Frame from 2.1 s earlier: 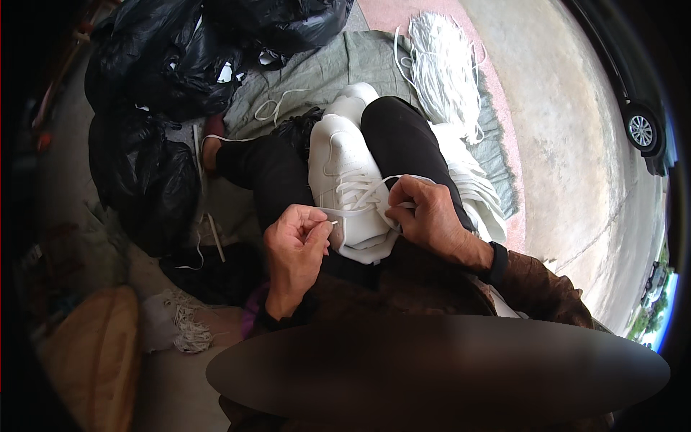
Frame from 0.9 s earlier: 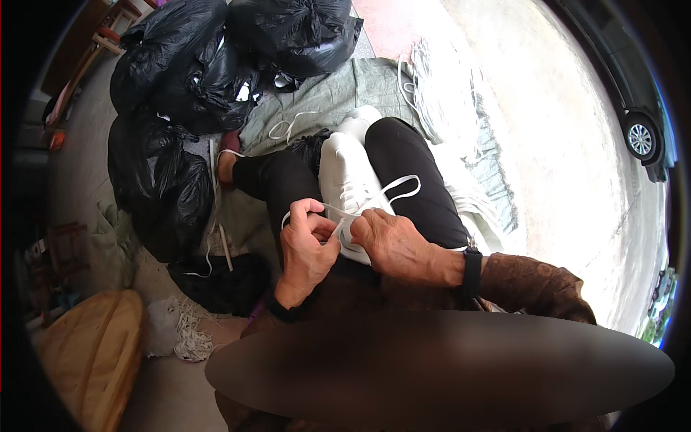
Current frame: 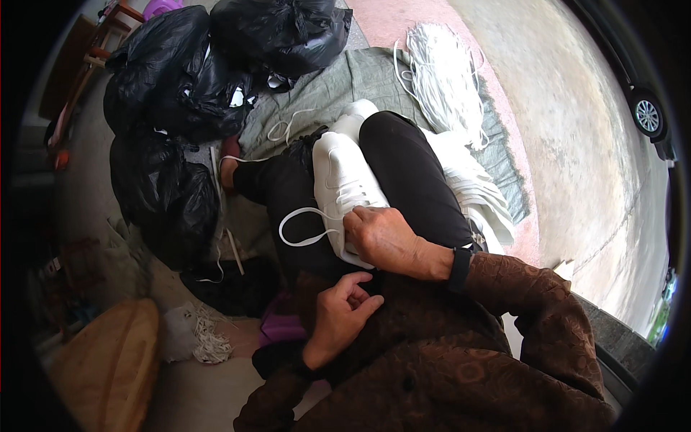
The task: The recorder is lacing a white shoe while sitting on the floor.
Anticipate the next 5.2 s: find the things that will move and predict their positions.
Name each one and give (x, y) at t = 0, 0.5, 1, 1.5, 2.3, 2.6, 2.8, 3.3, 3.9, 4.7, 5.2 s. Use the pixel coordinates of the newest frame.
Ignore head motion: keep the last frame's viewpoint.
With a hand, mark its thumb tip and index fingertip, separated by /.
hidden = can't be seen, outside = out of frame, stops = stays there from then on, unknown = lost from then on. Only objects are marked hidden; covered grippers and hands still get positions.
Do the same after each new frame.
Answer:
white shoelace: (348, 205) (355, 206) (356, 205) (355, 209) (360, 219) (360, 212) (359, 213) (354, 216) (359, 218) (361, 217) (359, 211)
left hand: (377, 302)/(367, 277) (391, 261)/(387, 286) (384, 268)/(375, 293) (388, 268)/(382, 293) (268, 251)/(238, 241) (335, 263)/(324, 265) (357, 269)/(328, 245) (353, 263)/(345, 262) (227, 240)/(237, 271) (331, 248)/(332, 245) (342, 244)/(337, 241)
right hand: (356, 243)/(359, 232) (412, 143)/(415, 157) (385, 219)/(375, 208) (380, 217)/(375, 201) (439, 189)/(441, 182) (401, 228)/(403, 220) (400, 226)/(404, 220) (383, 239)/(387, 230) (391, 231)/(394, 218) (370, 278)/(371, 275) (361, 269)/(365, 262)

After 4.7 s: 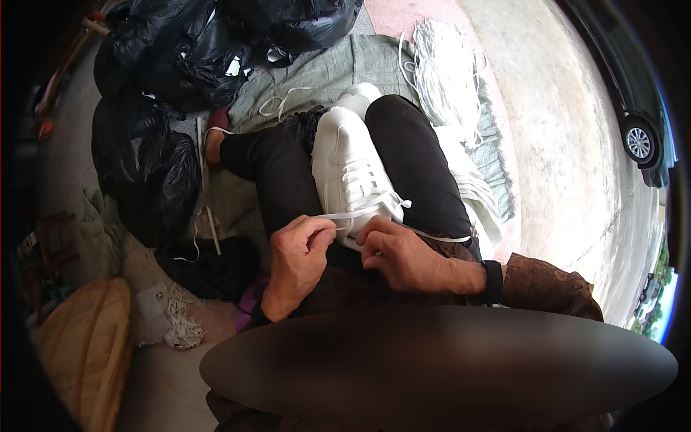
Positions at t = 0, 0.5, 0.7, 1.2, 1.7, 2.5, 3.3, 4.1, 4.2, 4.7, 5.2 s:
white shoelace: (365, 199) (361, 193) (360, 195) (352, 193) (362, 191) (356, 205) (370, 196) (358, 197) (358, 196) (366, 193) (373, 198)
left hand: (330, 229)/(331, 226) (341, 225)/(337, 222) (346, 233)/(339, 225) (336, 233)/(343, 225) (387, 234)/(388, 232) (353, 241)/(313, 195) (380, 236)/(387, 229) (349, 243)/(359, 233) (348, 237)/(355, 230) (360, 235)/(358, 235) (309, 178)/(330, 180)
right hand: (369, 263)/(371, 260) (361, 253)/(366, 246) (368, 252)/(373, 243) (384, 228)/(388, 224) (401, 220)/(401, 216) (386, 209)/(389, 215) (417, 173)/(419, 176) (373, 257)/(362, 246) (375, 259)/(361, 248) (372, 244)/(379, 232) (431, 193)/(431, 186)

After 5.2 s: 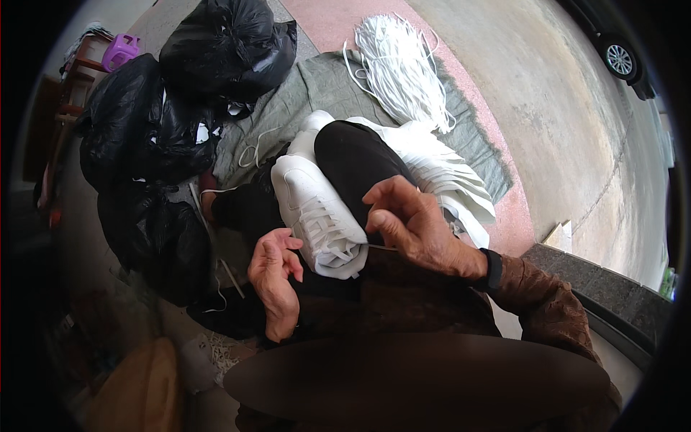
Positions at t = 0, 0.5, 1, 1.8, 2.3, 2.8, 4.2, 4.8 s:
white shoelace: (327, 233) (313, 226) (322, 228) (322, 228) hidden hidden hidden hidden
white shoe upper: hidden hidden (470, 199) (472, 166) (308, 239) (324, 229) (307, 220) (304, 225)
white shoe upper: hidden hidden (469, 191) (472, 164) (293, 267) (464, 167) (443, 163) (443, 163)
left hand: (262, 237)/(288, 228) (301, 240)/(295, 245) (287, 245)/(269, 228) (482, 230)/(483, 204) (302, 272)/(288, 243) (292, 252)/(300, 240) (322, 271)/(313, 256) (341, 265)/(312, 264)
right hand: (371, 217)/(375, 207) (469, 266)/(487, 235) (490, 205)/(488, 185) (523, 143)/(487, 148) (384, 272)/(397, 231) (492, 189)/(493, 180) (418, 154)/(419, 144) (439, 134)/(441, 137)

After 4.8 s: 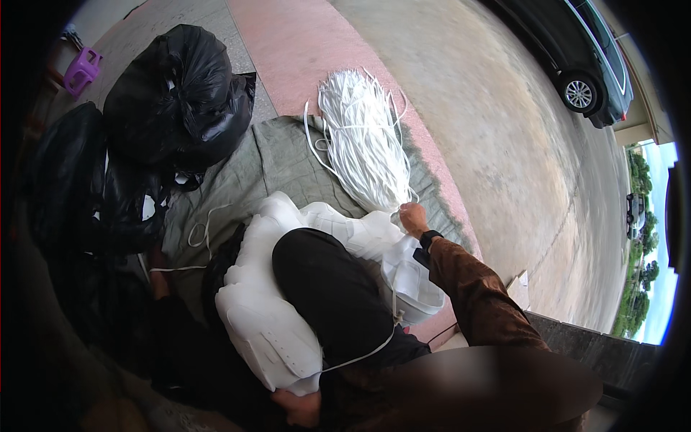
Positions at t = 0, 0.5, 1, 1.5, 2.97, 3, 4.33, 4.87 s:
white shoe upper: (270, 335) (280, 313) (273, 341) (275, 344) (280, 339) stops
white shoelace: (397, 207) (356, 251) (333, 295) (327, 312) (286, 330) (284, 332) (275, 291) (269, 312)
left hand: (313, 371)/(284, 372) (288, 354)/(289, 331) (299, 373)/(253, 363) (294, 371)/(274, 354) (228, 373)/(231, 371) (242, 369)/(244, 369) (246, 334)/(228, 326) (254, 333)/(233, 328)
right hand: (400, 210)/(402, 213) (359, 279)/(355, 268) (330, 358)/(316, 330) (326, 366)/(314, 352) (343, 309)/(363, 322) (331, 318)/(347, 332) (263, 322)/(264, 317) (288, 315)/(289, 312)

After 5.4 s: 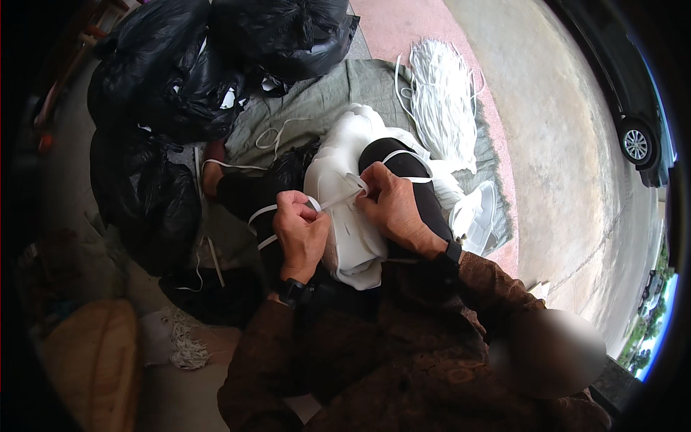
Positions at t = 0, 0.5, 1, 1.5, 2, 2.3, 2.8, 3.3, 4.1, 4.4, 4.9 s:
white shoelace: (341, 198) (328, 206) (335, 191) (340, 189) (337, 174) (334, 178) (342, 179) (341, 179) (324, 203) (334, 204) (349, 187)
left hand: (322, 213)/(304, 200) (337, 241)/(316, 217) (321, 222)/(299, 193) (315, 231)/(309, 209) (321, 202)/(303, 181) (327, 214)/(315, 190) (334, 234)/(312, 196) (324, 218)/(309, 190) (353, 235)/(350, 236) (328, 230)/(334, 249) (351, 215)/(342, 202)
right hand: (364, 196)/(366, 184) (352, 215)/(339, 197) (328, 222)/(325, 200) (336, 224)/(331, 207) (331, 211)/(327, 184) (340, 215)/(336, 191) (366, 261)/(370, 240) (337, 214)/(332, 203) (370, 240)/(382, 218) (361, 229)/(365, 193) (364, 221)/(363, 210)

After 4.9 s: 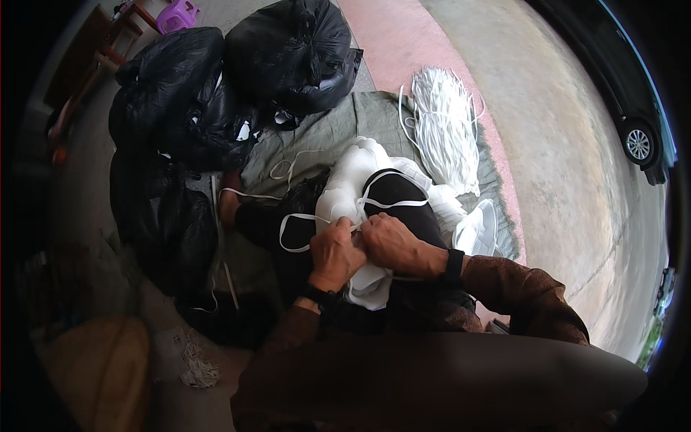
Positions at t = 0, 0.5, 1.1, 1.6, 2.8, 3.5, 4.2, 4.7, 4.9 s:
white shoelace: (356, 214) (354, 212) (353, 223) (332, 232) (353, 237) (346, 238) (343, 240) (344, 231) (342, 234)
left hand: (359, 239)/(350, 228) (359, 237)/(353, 235) (344, 246)/(335, 245) (313, 250)/(328, 252) (167, 302)/(168, 293) (321, 258)/(323, 261) (329, 247)/(327, 250) (329, 251)/(325, 230) (324, 252)/(326, 233)
right hand: (371, 245)/(370, 235) (366, 240)/(369, 234) (368, 241)/(366, 227) (349, 300)/(353, 288) (571, 94)/(566, 99) (372, 235)/(376, 230) (365, 238)/(371, 235) (375, 234)/(367, 220) (372, 233)/(361, 223)

